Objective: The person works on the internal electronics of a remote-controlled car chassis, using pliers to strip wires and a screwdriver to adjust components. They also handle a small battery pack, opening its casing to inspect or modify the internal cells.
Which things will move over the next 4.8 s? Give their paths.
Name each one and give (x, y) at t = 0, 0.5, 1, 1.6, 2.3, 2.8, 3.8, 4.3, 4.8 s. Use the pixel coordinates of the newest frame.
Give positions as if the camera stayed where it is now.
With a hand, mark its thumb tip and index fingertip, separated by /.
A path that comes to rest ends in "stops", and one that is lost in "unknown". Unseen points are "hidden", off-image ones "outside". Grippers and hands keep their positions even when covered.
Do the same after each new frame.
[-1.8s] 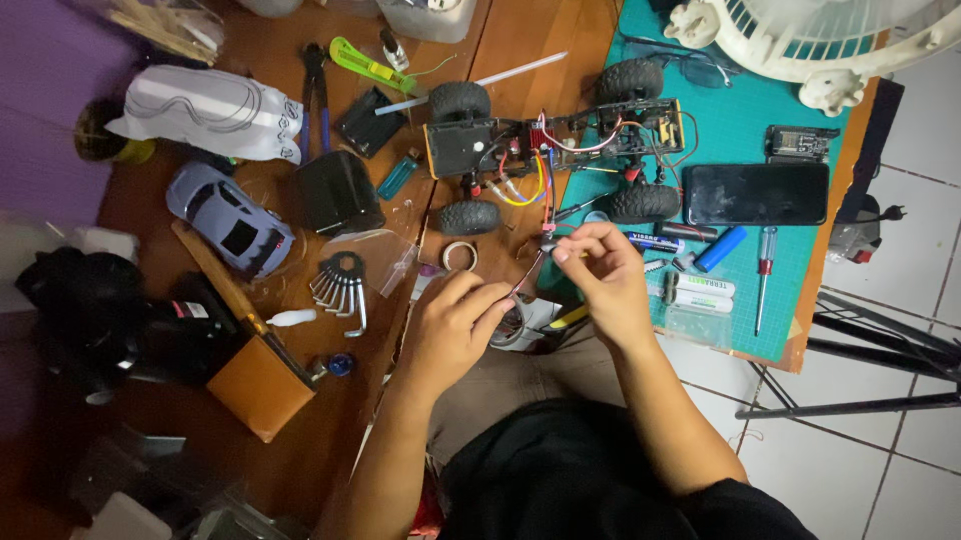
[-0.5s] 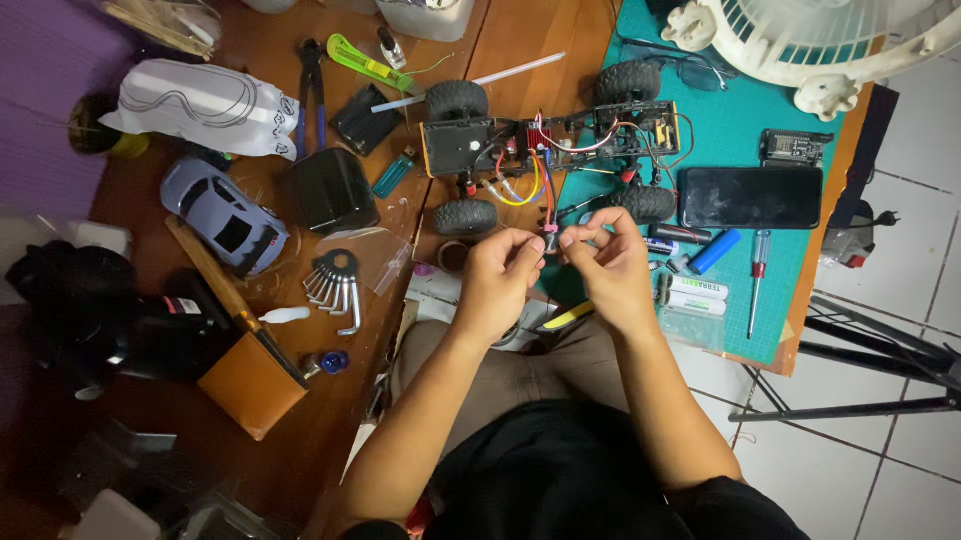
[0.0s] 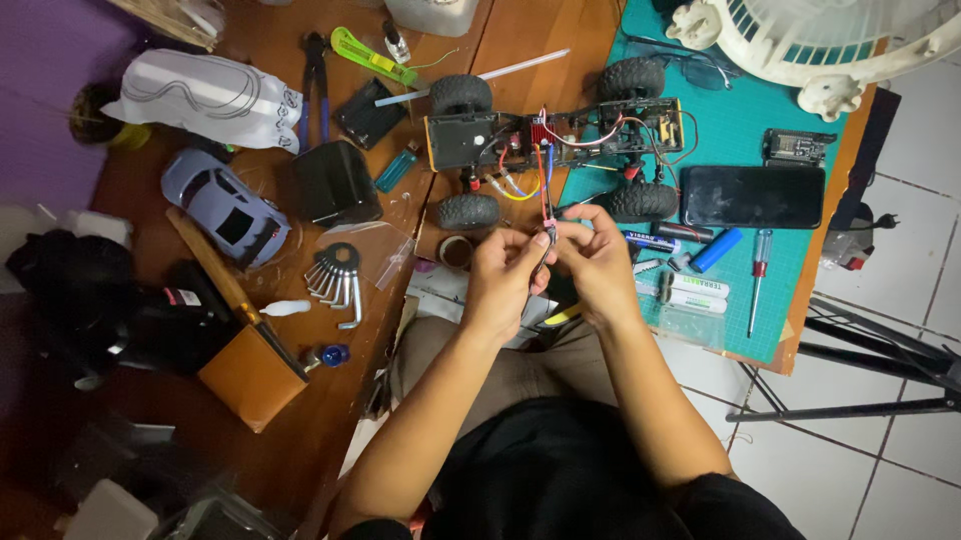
left hand: (543, 238)/(538, 244) (543, 240)/(533, 231) (543, 238)/(534, 233) (538, 239)/(540, 237) (533, 244)/(531, 240) (545, 257)/(547, 242) (544, 253)/(544, 251) (544, 247)/(548, 257) (553, 246)/(551, 248)
right hand: (552, 237)/(565, 217) (570, 236)/(577, 215) (563, 239)/(584, 225) (558, 238)/(552, 226) (554, 232)/(552, 218) (560, 233)/(558, 220) (554, 242)/(571, 219) (554, 245)/(569, 225) (556, 249)/(547, 239)

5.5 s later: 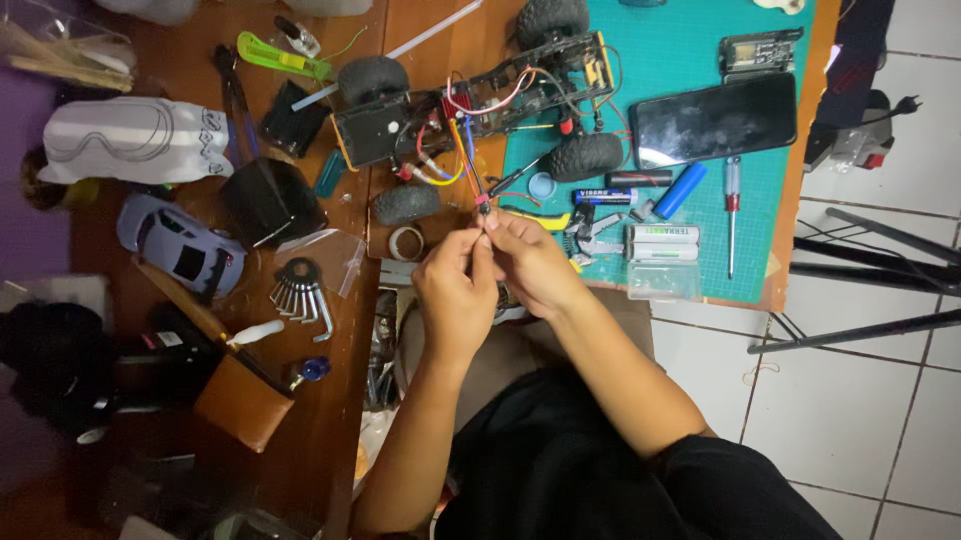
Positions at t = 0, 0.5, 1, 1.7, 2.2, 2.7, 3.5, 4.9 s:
red and black wire lead with pink connector: (483, 214) (485, 214) (497, 217) (475, 236) (478, 248) (499, 243) (512, 270) (560, 245)
clear plastic battery case: (664, 260) (664, 260) (664, 260) (664, 260) (664, 260) (664, 260) (665, 285) (577, 364)
white cylindrical battery with green lettering: (665, 234) (665, 234) (665, 234) (665, 234) (665, 234) (665, 234) (681, 263) (606, 345)
left hand: (484, 235)/(484, 236) (482, 238)/(481, 242) (500, 273)/(479, 244) (460, 351)/(459, 334) (423, 308)/(422, 295) (445, 287)/(449, 265) (457, 316)/(454, 309) (532, 342)/(535, 322)
right hand: (489, 215)/(479, 230) (483, 226)/(481, 228) (497, 216)/(487, 219) (494, 254)/(505, 208) (746, 329)/(766, 295) (695, 284)/(709, 246) (671, 295)/(690, 258) (590, 363)/(579, 326)

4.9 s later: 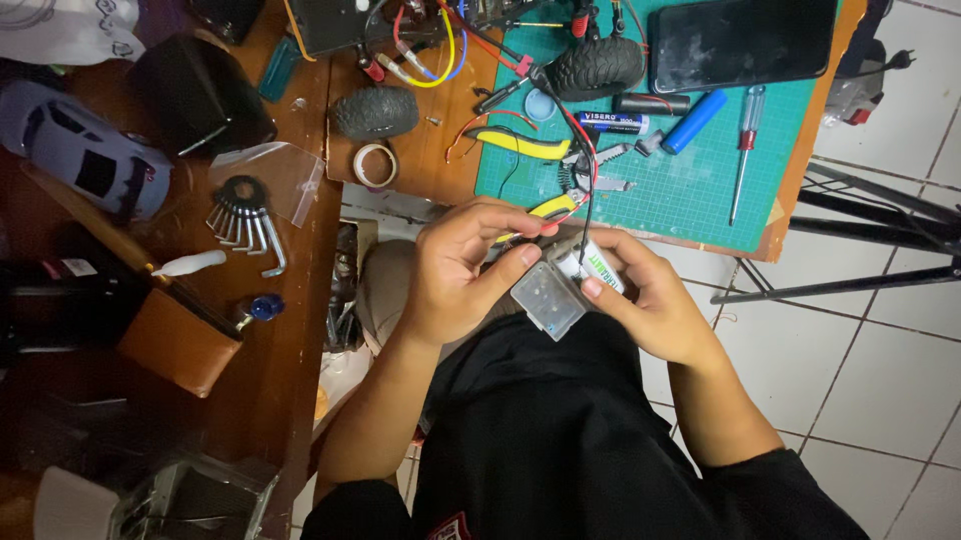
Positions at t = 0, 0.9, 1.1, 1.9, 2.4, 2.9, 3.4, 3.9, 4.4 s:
red and black wire lead with pink connector: (578, 132) (578, 151) (530, 126) (484, 156) (486, 157) (514, 146) stops
clear plastic battery case: (568, 285) (580, 293) (579, 294) (589, 274) (589, 269) (631, 209) stops
white cylindrical battery with green lettering: (599, 267) (613, 270) (614, 267) (618, 256) (619, 253) (657, 217) (656, 224) (654, 223) (687, 224)
left hand: (530, 252)/(536, 228) (582, 235)/(629, 225) (572, 227)/(580, 219) (578, 227)/(571, 226) (579, 223)/(572, 223) (613, 188)/(614, 183) (608, 192)/(623, 180) (607, 193)/(615, 185) (607, 193)/(613, 186)
right hand: (584, 283)/(573, 245) (586, 262)/(580, 235) (596, 262)/(584, 232) (647, 283)/(594, 210) (643, 292)/(607, 205) (627, 260)/(673, 173) (642, 264)/(666, 189) (645, 256)/(665, 195) (685, 253)/(697, 191)

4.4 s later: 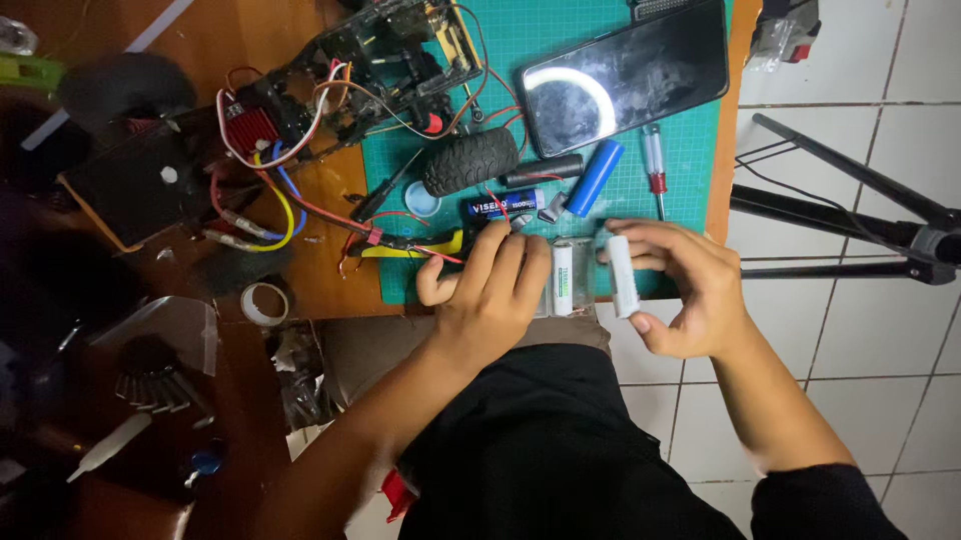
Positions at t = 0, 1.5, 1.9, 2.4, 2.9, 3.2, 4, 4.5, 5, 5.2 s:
red and black wire lead with pink connector: (408, 247) (342, 294) (333, 300) (332, 300) (338, 294) (334, 291) (326, 292) (305, 272) (312, 265) (312, 261)
clear plastic battery case: (556, 279) (520, 312) (483, 307) (481, 306) (484, 301) (483, 299) (481, 300) stops
white cylindrical battery with green lettering: (622, 276) (582, 278) (542, 278) (543, 278) (538, 279) (536, 278) (534, 279) stops
left hand: (527, 254)/(531, 245) (467, 321)/(484, 293) (449, 312)/(452, 295) (453, 299)/(449, 284) (458, 304)/(457, 275) (457, 304)/(454, 273) (452, 304)/(451, 273) (439, 285)/(444, 258) (450, 283)/(457, 257) (448, 279)/(449, 269)
right hand: (627, 309)/(627, 227) (561, 280)/(558, 261) (508, 281)/(511, 257) (503, 279)/(506, 254) (500, 283)/(502, 254) stops

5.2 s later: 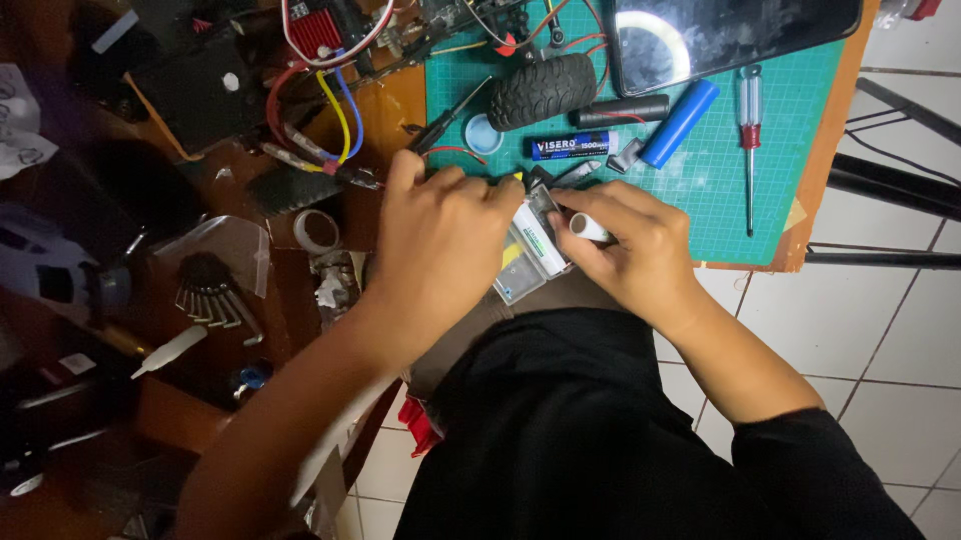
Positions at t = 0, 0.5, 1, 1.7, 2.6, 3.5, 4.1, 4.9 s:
clear plastic battery case: (529, 246) (530, 246) (520, 256) (518, 264) (524, 256) (528, 250) (530, 238) (522, 242)
white cylindrical battery with green lettering: (589, 228) (590, 223) (549, 221) hidden (552, 214) (548, 198) (622, 200) (574, 231)
right hand: (557, 220)/(559, 193) (557, 219)/(557, 193) (556, 237)/(533, 188) (545, 217)/(541, 196) (563, 212)/(533, 179) (549, 202)/(528, 174) (611, 219)/(592, 156) (560, 241)/(571, 207)

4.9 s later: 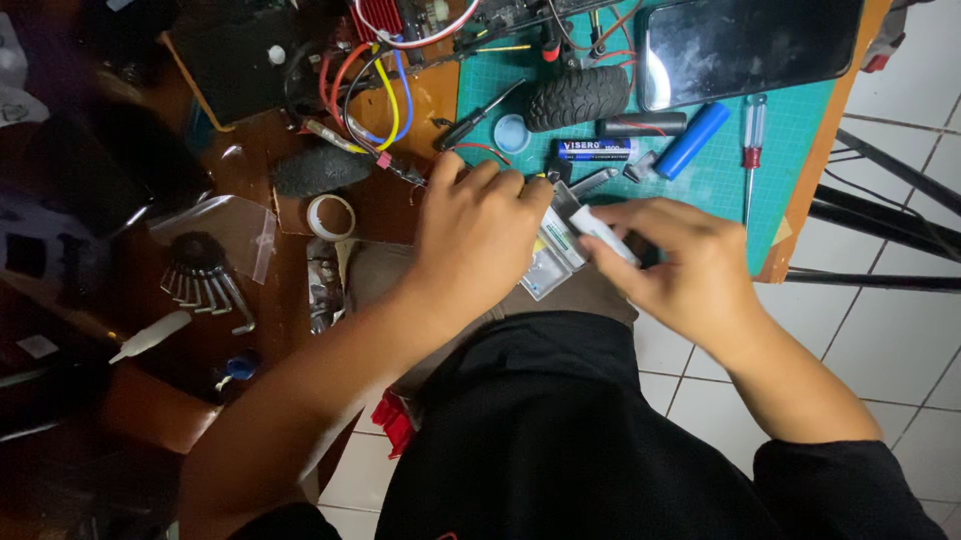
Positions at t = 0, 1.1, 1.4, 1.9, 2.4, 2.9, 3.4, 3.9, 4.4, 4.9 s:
red and black wire lead with pink connector: (408, 174) (438, 199) stops
clear plastic battery case: (551, 245) (576, 247) (581, 238) (585, 228) (588, 226) (586, 229) (587, 226) (586, 226) stops
screwdriver with clear and red handle: (752, 160) (752, 160) (752, 160) (752, 160) (728, 231) (647, 245) (664, 211) (659, 209) (652, 209) (653, 201)
left hand: (528, 214)/(533, 197) (556, 213)/(575, 170) (610, 256)/(600, 177) (603, 258)/(588, 184) (600, 260)/(588, 186) stops
right hand: (589, 246)/(603, 215) (590, 288)/(611, 224) (581, 274)/(596, 223) (734, 209)/(789, 167) (711, 242)/(711, 233) (641, 248)/(647, 243) (646, 230)/(642, 219) (643, 227)/(638, 218) (641, 226)/(636, 221) (637, 222)/(632, 212)

